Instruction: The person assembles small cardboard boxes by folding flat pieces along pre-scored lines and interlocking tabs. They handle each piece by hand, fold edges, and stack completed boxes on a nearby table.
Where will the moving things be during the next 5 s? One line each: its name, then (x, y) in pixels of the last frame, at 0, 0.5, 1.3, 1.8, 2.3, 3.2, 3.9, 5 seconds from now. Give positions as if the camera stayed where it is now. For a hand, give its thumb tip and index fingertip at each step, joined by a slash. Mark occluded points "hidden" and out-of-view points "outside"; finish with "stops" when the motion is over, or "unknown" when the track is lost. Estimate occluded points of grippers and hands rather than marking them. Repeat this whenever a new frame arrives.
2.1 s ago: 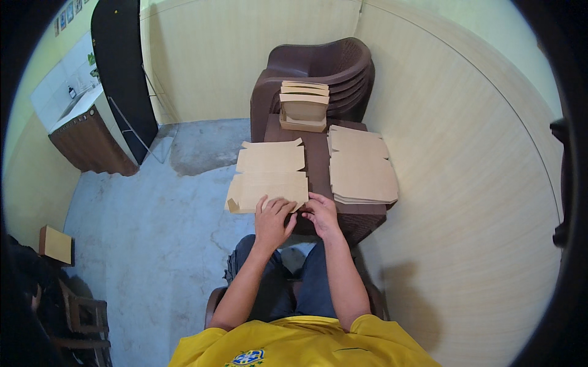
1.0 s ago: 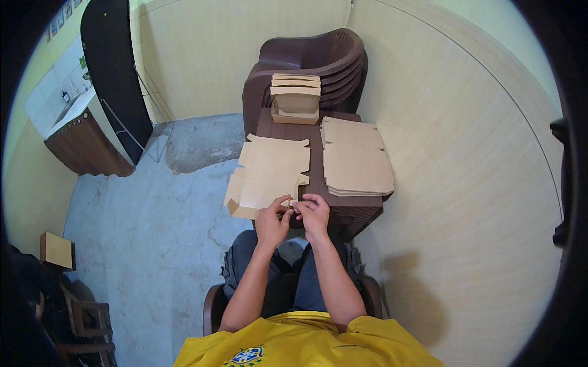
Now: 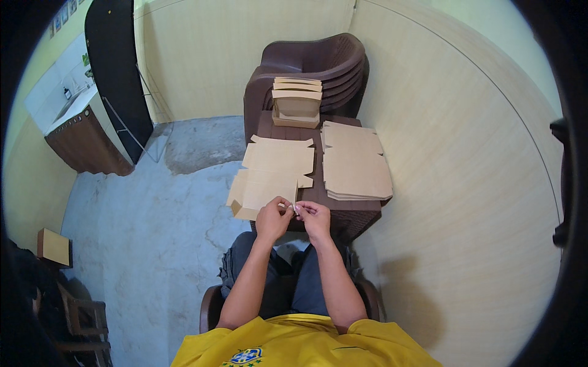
brown cardboard box blank: (274, 174) (269, 177) (269, 177) (274, 173) (275, 172) (287, 168) (277, 178) (280, 175)
left hand: (291, 207)/(286, 205) (292, 206)/(289, 202) (247, 217)/(247, 212) (272, 218)/(266, 207) (280, 218)/(271, 210) (283, 221)/(275, 218) (280, 222)/(276, 219) (285, 230)/(281, 227)
right hand: (296, 205)/(293, 203) (292, 208)/(297, 205) (259, 227)/(261, 220) (281, 220)/(282, 216) (286, 223)/(286, 215) (287, 227)/(288, 222) (288, 225)/(288, 220) (290, 229)/(290, 225)

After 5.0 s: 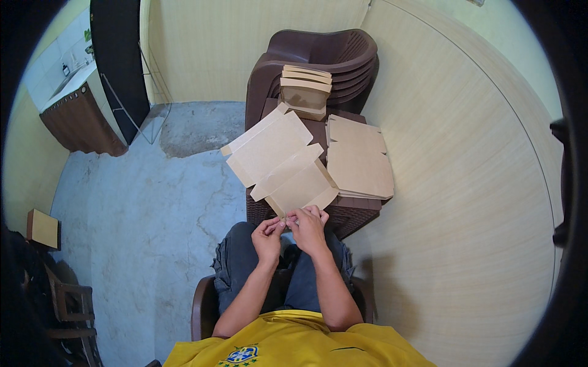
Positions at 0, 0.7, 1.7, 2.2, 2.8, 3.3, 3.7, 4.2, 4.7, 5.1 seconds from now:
brown cardboard box blank: (282, 165) (283, 164) (264, 177) (263, 173) (266, 179) (261, 195) (260, 204) (261, 187) (276, 217) (276, 227)
left hand: (282, 223)/(278, 219) (282, 222)/(277, 222) (261, 214)/(251, 210) (261, 214)/(254, 203) (271, 217)/(276, 210) (293, 224)/(291, 211) (294, 213)/(293, 209) (286, 202)/(283, 198) (291, 239)/(290, 212) (275, 246)/(274, 221)
right hand: (289, 222)/(289, 218) (289, 222)/(290, 219) (301, 217)/(292, 200) (285, 210)/(280, 197) (297, 203)/(296, 196) (304, 197)/(309, 191) (304, 197)/(306, 190) (303, 192)/(301, 185) (306, 200)/(305, 195) (298, 207)/(298, 196)

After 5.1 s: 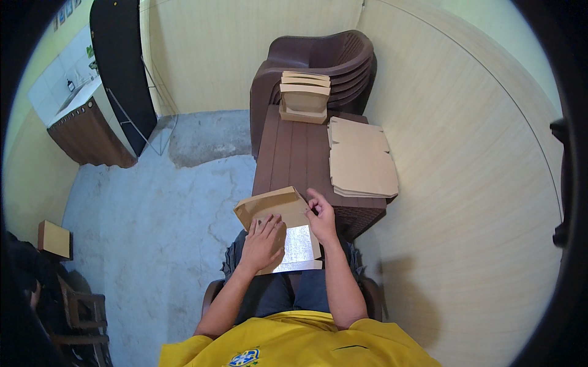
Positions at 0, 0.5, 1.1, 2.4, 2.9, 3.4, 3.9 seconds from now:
brown cardboard box blank: (283, 229) (286, 238) (282, 240) (283, 234) (290, 233) (275, 228) (273, 202)
left hand: (283, 249)/(281, 224) (265, 243)/(254, 227) (259, 231)/(255, 223) (254, 222)/(249, 218) (261, 231)/(253, 212) (219, 224)/(232, 224) (261, 212)/(252, 190)
right hand: (304, 209)/(304, 199) (310, 213)/(307, 203) (316, 213)/(311, 205) (314, 209)/(314, 211) (323, 209)/(321, 209) (311, 221)/(312, 219) (307, 205)/(308, 205)

